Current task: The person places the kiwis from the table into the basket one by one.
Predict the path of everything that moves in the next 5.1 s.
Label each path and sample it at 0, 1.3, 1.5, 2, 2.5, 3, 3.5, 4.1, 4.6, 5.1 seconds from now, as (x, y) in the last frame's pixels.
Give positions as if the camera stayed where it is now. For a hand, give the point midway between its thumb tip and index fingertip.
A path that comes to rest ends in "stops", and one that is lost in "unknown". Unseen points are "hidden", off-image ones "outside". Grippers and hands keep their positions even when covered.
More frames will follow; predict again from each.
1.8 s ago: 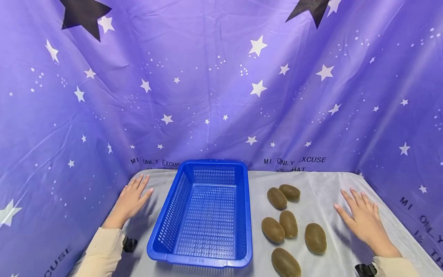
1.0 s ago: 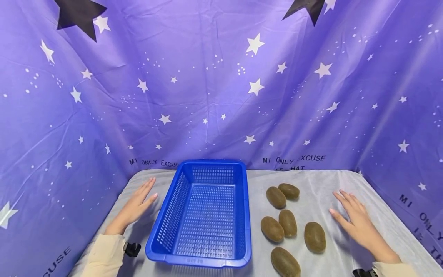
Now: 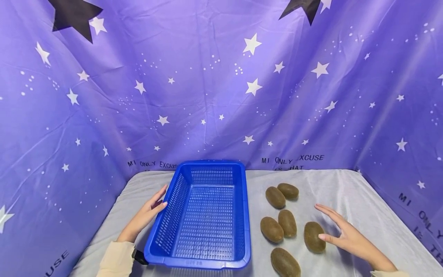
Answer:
brown kiwi: (315, 237) (315, 237) (315, 236) (308, 228) (301, 223) (293, 218) (285, 212) (274, 206) (264, 205) (251, 206)
right hand: (323, 222) (316, 237) (315, 236) (309, 227) (302, 222) (295, 216) (286, 211) (274, 204) (264, 204) (251, 203)

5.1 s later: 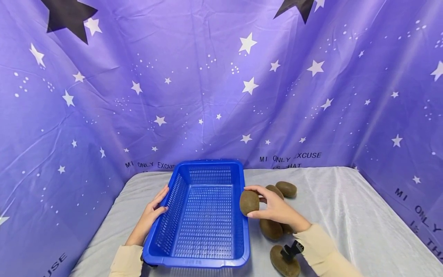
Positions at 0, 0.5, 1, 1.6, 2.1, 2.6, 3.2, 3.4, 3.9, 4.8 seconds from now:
brown kiwi: (249, 203) (241, 203) (239, 204) (198, 207) stops
brown kiwi: (287, 228) (287, 228) (287, 228) (287, 228) (287, 228) (287, 228) (287, 228) (287, 228) (286, 220) (286, 219)
right hand: (249, 202) (239, 202) (235, 203) (245, 202) (266, 206) (282, 212) (291, 215) (290, 217) (288, 219) (287, 219)

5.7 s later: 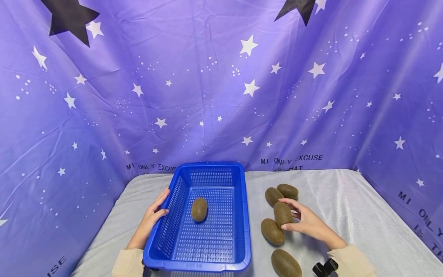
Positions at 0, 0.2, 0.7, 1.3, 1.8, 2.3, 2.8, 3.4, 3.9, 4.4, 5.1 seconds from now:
brown kiwi: (283, 215) (280, 213) (272, 209) (261, 202) (250, 198) (242, 199) (236, 203) (235, 204) (210, 213) stops
right hand: (285, 214) (281, 211) (273, 206) (263, 200) (251, 197) (242, 198) (236, 202) (235, 202) (237, 202) (250, 208) (272, 235)

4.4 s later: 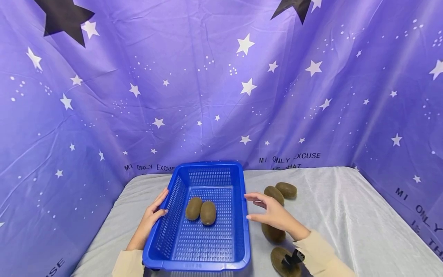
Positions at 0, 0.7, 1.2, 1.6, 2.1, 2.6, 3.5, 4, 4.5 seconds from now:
brown kiwi: (285, 262) (285, 262) (285, 262) (285, 262) (285, 262) (285, 262) (285, 263) (285, 260) (281, 247)
right hand: (249, 207) (272, 233) (281, 249) (285, 258) (288, 260) (289, 262) (289, 264) (289, 260) (284, 246)

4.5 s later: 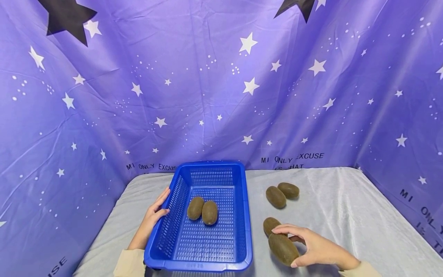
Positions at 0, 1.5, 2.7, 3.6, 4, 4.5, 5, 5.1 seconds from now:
brown kiwi: (284, 249) (254, 207) (239, 201) (230, 227) stops
right hand: (287, 248) (255, 206) (239, 199) (244, 201) (259, 207) (268, 219) (276, 226) (276, 226)

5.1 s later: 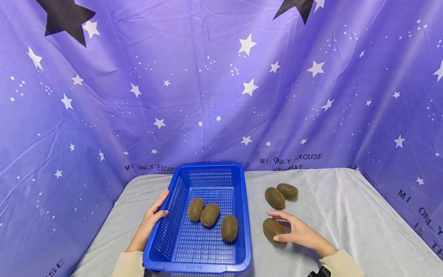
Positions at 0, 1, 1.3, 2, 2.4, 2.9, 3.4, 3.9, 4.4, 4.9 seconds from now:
brown kiwi: (275, 232) (274, 231) (275, 231) (273, 222) (269, 216) (260, 208) (253, 204) (244, 201) (236, 203) (231, 203)
right hand: (275, 227) (276, 230) (276, 230) (274, 221) (269, 214) (262, 205) (255, 201) (245, 198) (236, 200) (229, 201)

